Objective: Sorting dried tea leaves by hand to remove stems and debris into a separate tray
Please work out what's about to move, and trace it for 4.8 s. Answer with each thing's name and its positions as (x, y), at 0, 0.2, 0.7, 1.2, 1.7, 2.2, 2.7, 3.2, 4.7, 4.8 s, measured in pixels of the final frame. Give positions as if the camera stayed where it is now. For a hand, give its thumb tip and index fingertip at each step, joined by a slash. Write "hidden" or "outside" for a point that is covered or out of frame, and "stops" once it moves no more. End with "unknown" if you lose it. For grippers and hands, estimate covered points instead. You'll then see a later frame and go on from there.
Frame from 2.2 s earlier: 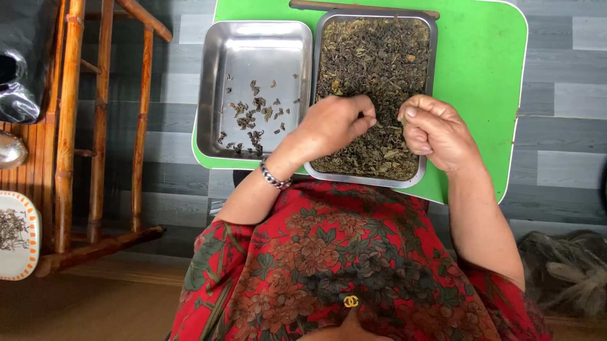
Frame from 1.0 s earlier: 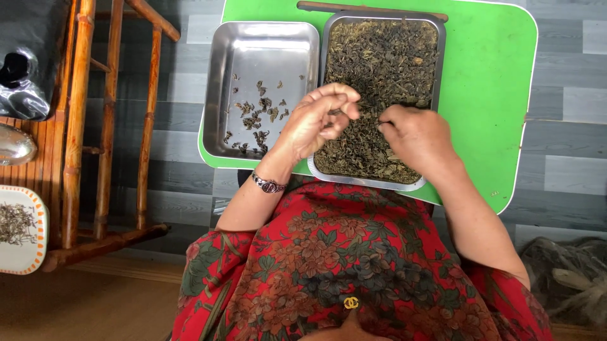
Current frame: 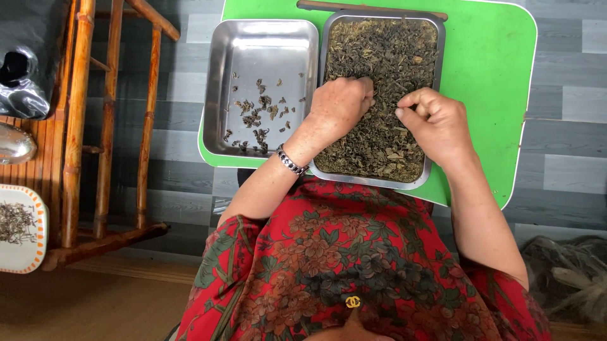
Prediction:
small bunch of dried tea leaves: (410, 111) (409, 112) (405, 112) (431, 111) hidden hidden hidden (265, 87) hidden hidden
left hand: (369, 103)/(369, 96) (366, 105)/(366, 98) (368, 92)/(369, 98) (368, 97)/(364, 106) (375, 106)/(372, 105) (371, 104)/(372, 105) (316, 95)/(316, 89) (256, 98)/(255, 70) (357, 145)/(360, 133) (355, 146)/(358, 129)
right hand: (402, 110)/(401, 104) (396, 126)/(403, 115) (412, 103)/(409, 113) (430, 90)/(426, 106) (407, 131)/(403, 118) (408, 112)/(403, 116) (354, 102)/(350, 109) (274, 100)/(276, 102) (379, 139)/(373, 133) (378, 138)/(375, 134)

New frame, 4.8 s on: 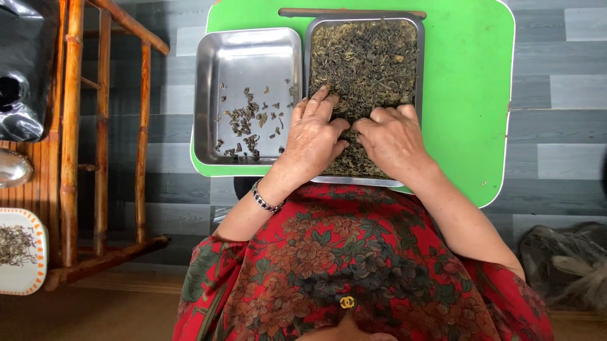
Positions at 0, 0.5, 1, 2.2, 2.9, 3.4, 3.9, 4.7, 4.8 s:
left hand: (342, 145)/(343, 129) (362, 121)/(366, 110) (354, 118)/(357, 113) (346, 99)/(355, 92) (353, 110)/(363, 110) (366, 116)/(375, 114) (362, 113)/(369, 116) (334, 97)/(343, 89) (338, 97)/(347, 92)
right hand: (364, 136)/(361, 133) (386, 119)/(378, 121) (384, 109)/(381, 113) (386, 126)/(383, 118) (377, 129)/(370, 118) (398, 107)/(396, 109) (413, 102)/(408, 107) (381, 122)/(378, 118) (380, 120)/(376, 118)

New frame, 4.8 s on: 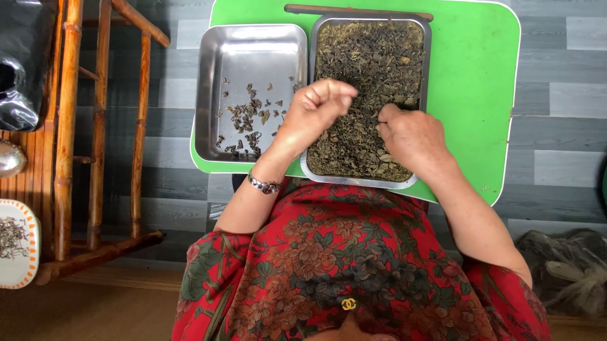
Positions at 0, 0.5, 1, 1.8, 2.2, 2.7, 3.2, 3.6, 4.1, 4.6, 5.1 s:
small bunch of dried tea leaves: (413, 114) (410, 118) hidden hidden hidden hidden hidden (394, 117) (396, 130) hidden hidden
small bunch of dried tea leaves: hidden hidden hidden hidden hidden (349, 101) (350, 103) (341, 111) hidden hidden hidden
left hand: (345, 98)/(355, 93) (367, 123)/(367, 112) (361, 102)/(365, 106) (364, 106)/(365, 106) (353, 97)/(354, 104) (343, 95)/(347, 99) (342, 104)/(348, 99) (333, 99)/(348, 86) (349, 112)/(368, 94) (346, 119)/(357, 75) (349, 123)/(354, 66)
right hand: (386, 122)/(381, 120) (417, 108)/(402, 118) (392, 123)/(389, 118) (394, 116)/(387, 116) (383, 123)/(378, 125) (385, 128)/(379, 125) (381, 126)/(374, 120) (403, 118)/(389, 115) (405, 106)/(380, 112) (405, 115)/(398, 112) (385, 125)/(380, 119)

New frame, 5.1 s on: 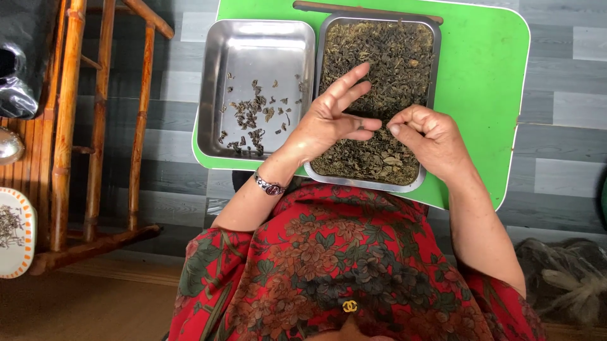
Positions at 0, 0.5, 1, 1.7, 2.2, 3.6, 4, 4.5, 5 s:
left hand: (356, 125)/(364, 67) (359, 110)/(371, 84) (364, 122)/(374, 114) (221, 89)/(235, 76) (260, 97)/(261, 89) (363, 119)/(369, 120) (360, 117)/(368, 108) (360, 117)/(370, 110) (376, 132)/(381, 133)
right hand: (391, 128)/(387, 122) (383, 143)/(379, 140) (399, 122)/(395, 124) (271, 97)/(269, 103) (334, 96)/(331, 93) (398, 139)/(393, 146) (396, 146)/(384, 146) (400, 131)/(394, 128) (432, 127)/(431, 122)

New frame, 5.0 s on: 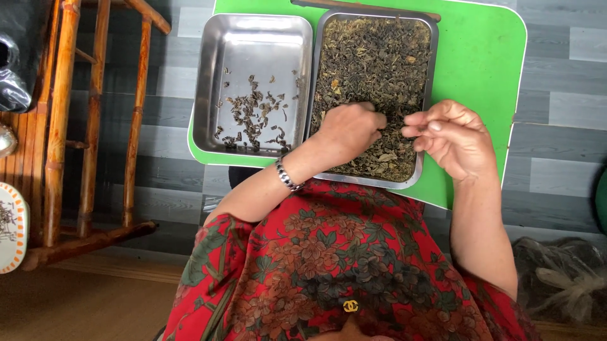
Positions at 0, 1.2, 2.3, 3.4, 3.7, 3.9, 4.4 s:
left hand: (375, 130)/(380, 132) (362, 125)/(370, 129) (370, 102)/(369, 106) (361, 133)/(361, 134) (358, 126)/(358, 131) (359, 126)/(358, 134) (357, 119)/(360, 127)
right hand: (431, 126)/(430, 121) (406, 135)/(397, 131) (401, 134)/(398, 130) (389, 132)/(378, 127) (384, 134)/(380, 136) (391, 132)/(386, 130) (384, 131)/(380, 130)

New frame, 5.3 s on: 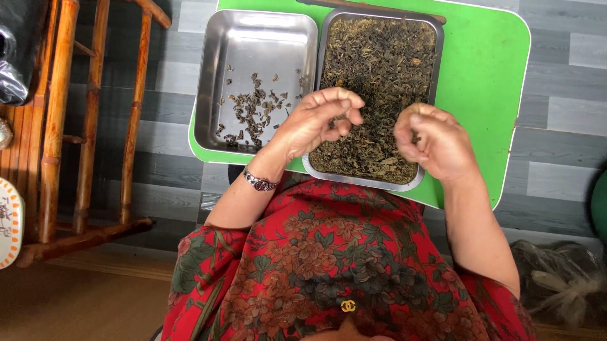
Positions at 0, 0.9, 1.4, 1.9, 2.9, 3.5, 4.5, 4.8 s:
small bunch of dried tea leaves: (332, 123) (339, 124) (343, 124) (346, 128) (351, 134) (272, 105) hidden hidden
left hand: (345, 102)/(361, 103) (356, 114)/(368, 106) (354, 109)/(371, 90) (362, 116)/(376, 99) (362, 117)/(378, 105) (269, 79)/(275, 64) (239, 70)/(235, 51) (271, 81)/(267, 67)
right hand: (412, 121)/(399, 127) (373, 132)/(381, 133) (383, 122)/(385, 129) (396, 119)/(393, 124) (428, 98)/(426, 130) (376, 63)/(376, 92) (272, 113)/(255, 63) (351, 103)/(355, 98)

